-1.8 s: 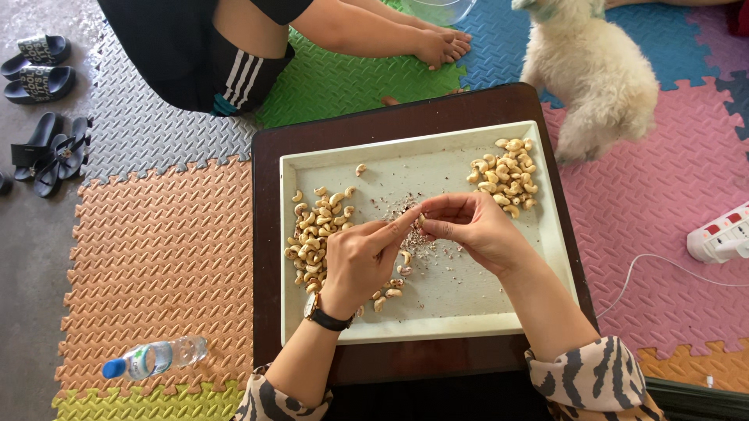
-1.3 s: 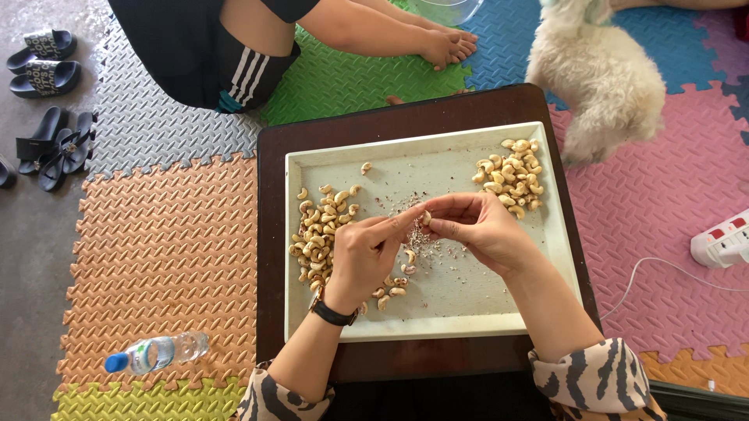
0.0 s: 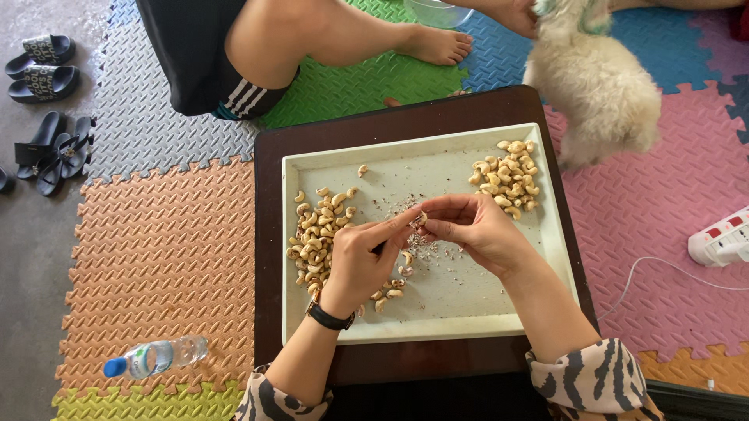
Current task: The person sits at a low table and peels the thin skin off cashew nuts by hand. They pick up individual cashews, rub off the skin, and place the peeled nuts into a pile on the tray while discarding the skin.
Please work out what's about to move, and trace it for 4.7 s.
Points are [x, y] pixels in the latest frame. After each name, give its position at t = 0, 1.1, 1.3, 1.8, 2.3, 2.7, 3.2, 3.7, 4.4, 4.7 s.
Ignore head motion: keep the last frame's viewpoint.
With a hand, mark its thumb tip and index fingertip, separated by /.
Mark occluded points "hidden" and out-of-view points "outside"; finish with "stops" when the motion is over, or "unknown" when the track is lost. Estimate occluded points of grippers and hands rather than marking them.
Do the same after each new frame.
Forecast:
left hand: [406, 232]/[419, 208] [405, 232]/[420, 209] [406, 230]/[422, 211] [405, 230]/[424, 211] [398, 230]/[422, 213] [404, 228]/[420, 208] [403, 230]/[422, 212] [393, 222]/[406, 201] [407, 232]/[401, 230] [411, 232]/[418, 212]
right hand: [427, 228]/[420, 210] [425, 230]/[419, 211] [424, 229]/[418, 212] [425, 229]/[419, 211] [424, 230]/[422, 211] [425, 231]/[423, 210] [425, 230]/[423, 209] [429, 218]/[417, 208] [429, 219]/[420, 211] [432, 210]/[424, 204]

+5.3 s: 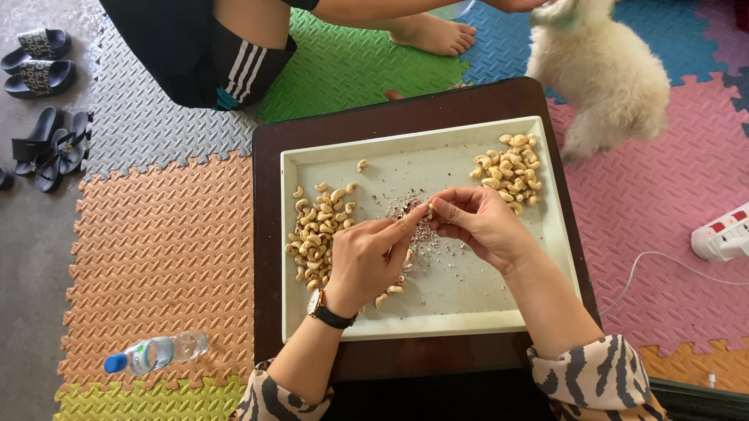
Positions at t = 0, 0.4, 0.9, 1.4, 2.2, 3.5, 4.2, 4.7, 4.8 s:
cashew nut: hidden hidden hidden hidden hidden hidden [351, 211] [412, 217] [411, 216]
small dark peeling knife: [387, 251] [390, 254] [387, 254] [385, 252] [383, 255] [321, 208] [351, 199] [370, 223] [372, 223]
left hand: [407, 231]/[426, 211] [407, 232]/[429, 215] [409, 233]/[428, 214] [408, 233]/[428, 212] [407, 233]/[426, 213] [346, 198]/[329, 217] [358, 203]/[353, 201] [408, 220]/[399, 219] [412, 221]/[397, 215]
right hand: [435, 202]/[429, 204] [436, 204]/[431, 210] [435, 208]/[431, 217] [435, 206]/[427, 209] [436, 206]/[430, 211] [416, 221]/[407, 208] [411, 230]/[397, 210] [416, 229]/[412, 211] [423, 219]/[417, 207]

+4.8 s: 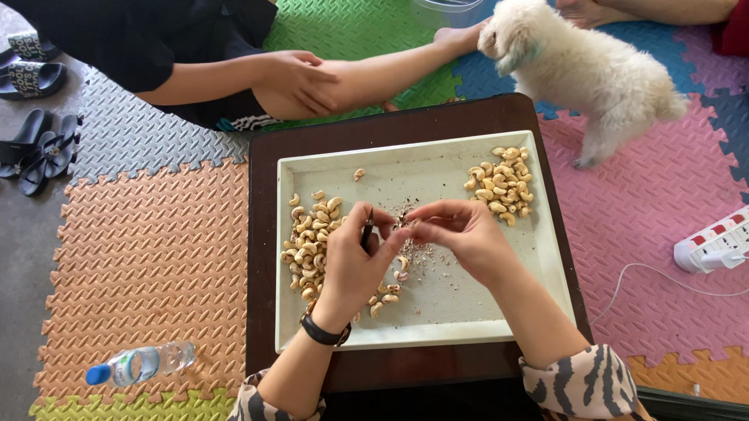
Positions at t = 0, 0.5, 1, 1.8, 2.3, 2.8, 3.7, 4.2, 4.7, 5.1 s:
cashew nut: [405, 227] [425, 222] [425, 227] [425, 226] [428, 227] [422, 216] [426, 218] stops
small dark peeling knife: [366, 234] hidden hidden [387, 239] [390, 237] hidden hidden hidden hidden hidden
left hand: [405, 232]/[390, 226] [396, 240]/[409, 213] [397, 243]/[416, 219] [394, 238]/[421, 217] [393, 235]/[422, 218] [395, 236]/[415, 219] [398, 241]/[415, 225] [393, 242]/[415, 228] stops
right hand: [416, 231]/[410, 218] [431, 215]/[421, 208] [431, 218]/[421, 214] [432, 216]/[423, 214] [435, 216]/[428, 216] [430, 216]/[416, 205] [432, 213]/[424, 205] [432, 215]/[424, 208] stops

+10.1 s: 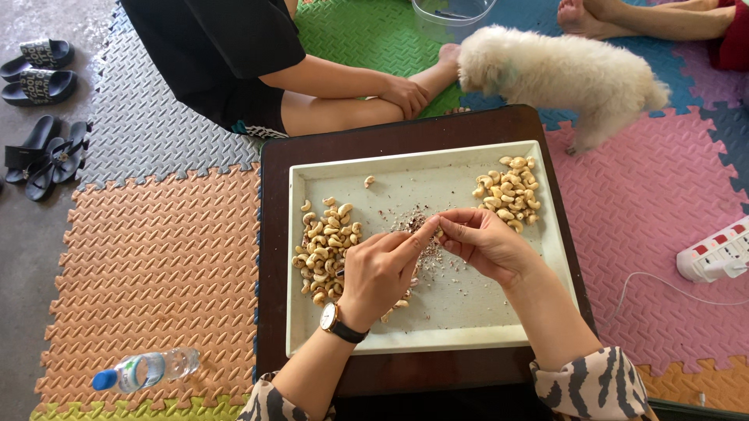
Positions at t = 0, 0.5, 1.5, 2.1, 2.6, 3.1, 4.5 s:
small dark peeling knife: hidden [405, 244] hidden [409, 238] [389, 257] [396, 262] hidden
left hand: [416, 246]/[437, 225] [413, 243]/[439, 223] [422, 247]/[442, 223] [411, 244]/[440, 227] [416, 237]/[428, 213] [420, 239]/[433, 213] [414, 243]/[435, 223]
right hand: [442, 221]/[434, 218] [446, 220]/[434, 218] [444, 223]/[433, 219] [442, 223]/[433, 221] [442, 229]/[436, 219] [437, 237]/[435, 215] [431, 245]/[434, 221]

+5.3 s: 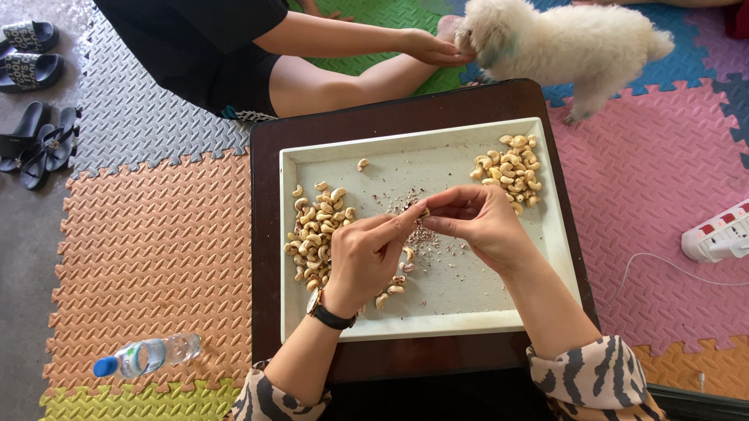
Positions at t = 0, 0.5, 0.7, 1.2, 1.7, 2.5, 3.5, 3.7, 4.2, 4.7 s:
small dark peeling knife: [382, 249] [381, 247] [381, 246] [383, 249] [384, 250] [397, 221] [399, 221] hidden hidden hidden

